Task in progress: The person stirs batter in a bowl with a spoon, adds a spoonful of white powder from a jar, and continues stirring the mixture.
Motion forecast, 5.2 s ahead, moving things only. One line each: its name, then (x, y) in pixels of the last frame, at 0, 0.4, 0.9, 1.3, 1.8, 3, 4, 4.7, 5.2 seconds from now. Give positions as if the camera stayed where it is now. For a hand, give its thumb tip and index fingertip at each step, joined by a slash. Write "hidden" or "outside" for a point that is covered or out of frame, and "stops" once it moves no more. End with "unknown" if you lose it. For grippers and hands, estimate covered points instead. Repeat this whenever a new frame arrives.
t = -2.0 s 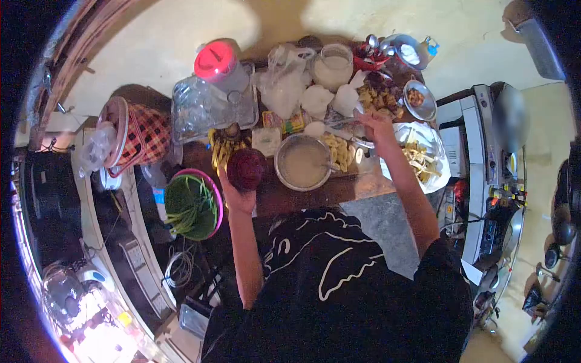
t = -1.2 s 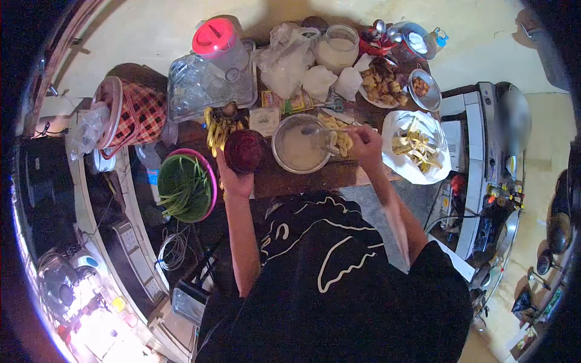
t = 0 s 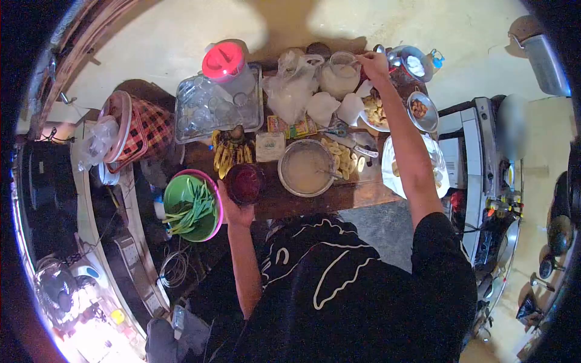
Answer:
dark red jar lid: (244, 183) (246, 182) (248, 184) (249, 182) (257, 177) (293, 166) (282, 179) (295, 178) (322, 150)
metal spoon: (350, 62) (358, 62) (366, 75) (333, 141) (338, 129) (349, 67) (371, 68) hidden hidden
left hand: (218, 182)/(236, 170) (221, 178)/(239, 166) (225, 180)/(239, 169) (226, 179)/(240, 168) (234, 172)/(249, 163) (270, 154)/(285, 150) (260, 168)/(276, 165) (272, 166)/(289, 163) (291, 141)/(315, 137)
right hand: (356, 57)/(361, 60) (374, 56)/(374, 59) (389, 73)/(386, 75) (353, 133)/(353, 134) (364, 128)/(365, 128) (353, 94)/(357, 85) (383, 75)/(388, 76) (365, 142)/(372, 127) (319, 167)/(331, 125)

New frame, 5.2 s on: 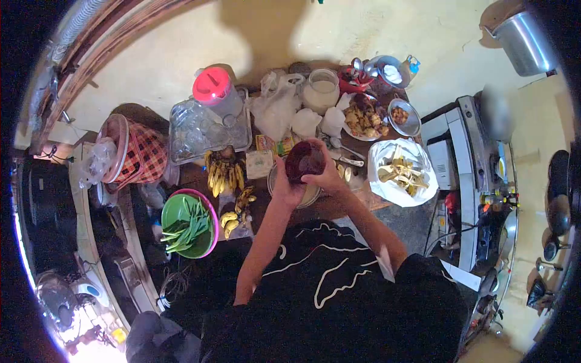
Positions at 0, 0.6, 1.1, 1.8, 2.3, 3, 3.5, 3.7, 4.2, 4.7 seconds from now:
dark red jar lid: (305, 162) (318, 77) (318, 77) (318, 75) (319, 77) (325, 78) stops
left hand: (276, 156)/(299, 151) (319, 113)/(309, 101) (321, 97)/(307, 79) (321, 101)/(307, 84) (321, 97)/(307, 81) (280, 143)/(277, 139) (271, 183)/(270, 186) (273, 184)/(270, 188) (278, 182)/(280, 176) (275, 182)/(278, 181)
right hand: (303, 177)/(312, 138) (320, 92)/(313, 62) (323, 90)/(314, 63) (308, 81)/(329, 66) (319, 91)/(329, 71) (329, 171)/(340, 177) (312, 190)/(316, 189) (315, 190)/(320, 191) (321, 192)/(324, 194) (320, 193)/(323, 197)

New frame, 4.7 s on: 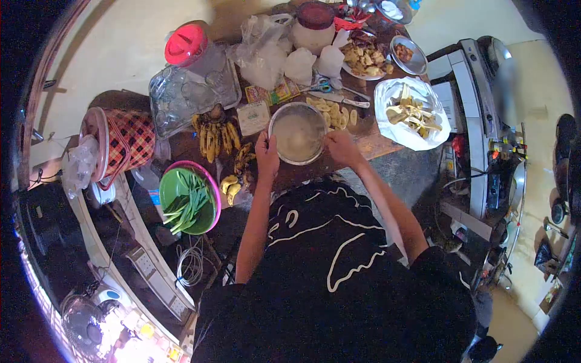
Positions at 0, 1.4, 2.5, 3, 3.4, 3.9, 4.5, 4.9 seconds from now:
metal mixing spoon: (320, 139) (316, 129) (316, 138) (310, 149) (304, 142) (312, 145) (306, 138) (315, 143)
left hand: (273, 135)/(277, 134) (271, 135)/(273, 129) (272, 137)/(274, 129) (273, 136)/(274, 130) (275, 137)/(275, 128) (276, 137)/(273, 124) stops
right hand: (326, 141)/(330, 144) (324, 138)/(327, 139) (324, 138)/(326, 141) (315, 149)/(319, 150) (309, 143)/(312, 144) (319, 146)/(321, 146) (316, 140)/(319, 142) (318, 146)/(322, 147)

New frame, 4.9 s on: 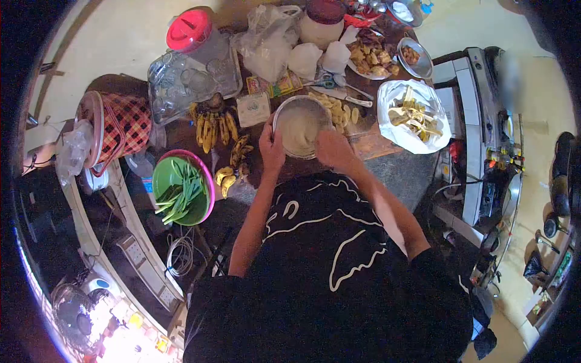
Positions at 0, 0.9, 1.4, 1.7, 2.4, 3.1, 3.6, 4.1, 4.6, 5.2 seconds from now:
metal mixing spoon: (315, 139) (312, 133) (318, 124) (321, 127) (309, 122) (311, 120) (306, 129) (304, 127) (303, 131) (304, 124)
right hand: (318, 143)/(322, 144) (319, 132)/(321, 135) (327, 136)/(331, 135) (326, 135)/(332, 134) (316, 136)/(319, 135) (315, 129)/(317, 130) (313, 136)/(315, 136) (308, 133)/(311, 136) (308, 139)/(312, 139) (310, 134)/(314, 135)

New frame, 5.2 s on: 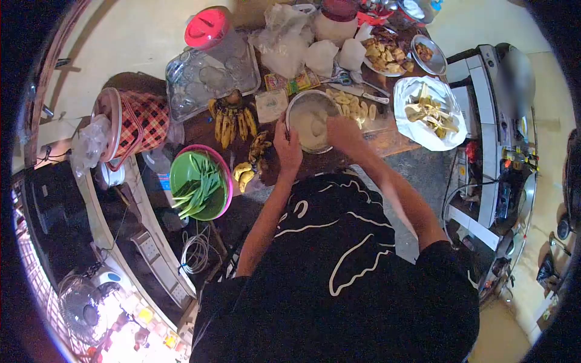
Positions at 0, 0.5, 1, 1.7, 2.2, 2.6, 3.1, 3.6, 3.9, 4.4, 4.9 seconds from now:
metal mixing spoon: (322, 119) (319, 127) (324, 117) (320, 113) (317, 130) (315, 124) (305, 122) (312, 116) (306, 128) (289, 145) (312, 127)
metal bowl of batter: (314, 121) (317, 125) (314, 123) (309, 126) (312, 127) (309, 129) (309, 127) (304, 125) (295, 127) (290, 131) (303, 129)
left hand: (293, 126)/(287, 114) (296, 128)/(290, 112) (294, 129)/(289, 114) (290, 131)/(283, 118) (289, 132)/(283, 117) (285, 135)/(284, 136) (286, 134)/(284, 140) (284, 133)/(283, 134) (275, 137)/(273, 133) (268, 144)/(267, 148) (278, 139)/(276, 138)
right hand: (329, 129)/(332, 130) (321, 128)/(326, 128) (327, 125)/(331, 125) (324, 128)/(328, 125) (323, 136)/(326, 134) (323, 133)/(324, 130) (309, 127)/(311, 124) (320, 126)/(323, 125) (311, 135)/(315, 135) (298, 155)/(302, 153) (320, 140)/(324, 141)

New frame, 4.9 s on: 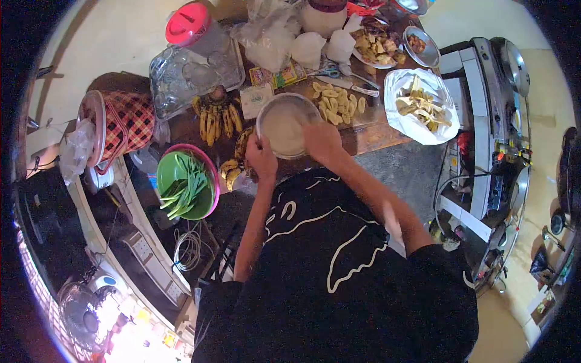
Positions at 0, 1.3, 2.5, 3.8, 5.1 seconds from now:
metal mixing spoon: (299, 123) (301, 111) (310, 129) (284, 133) (307, 128)
metal bowl of batter: (289, 125) (298, 119) (300, 116) (297, 117) (301, 120)
left hand: (263, 136)/(261, 135) (275, 125)/(269, 112) (279, 124)/(269, 109) (273, 123)/(267, 112) (280, 126)/(271, 111)
right hand: (306, 136)/(311, 137) (309, 121)/(312, 121) (324, 133)/(326, 128) (296, 142)/(296, 137) (327, 130)/(325, 126)

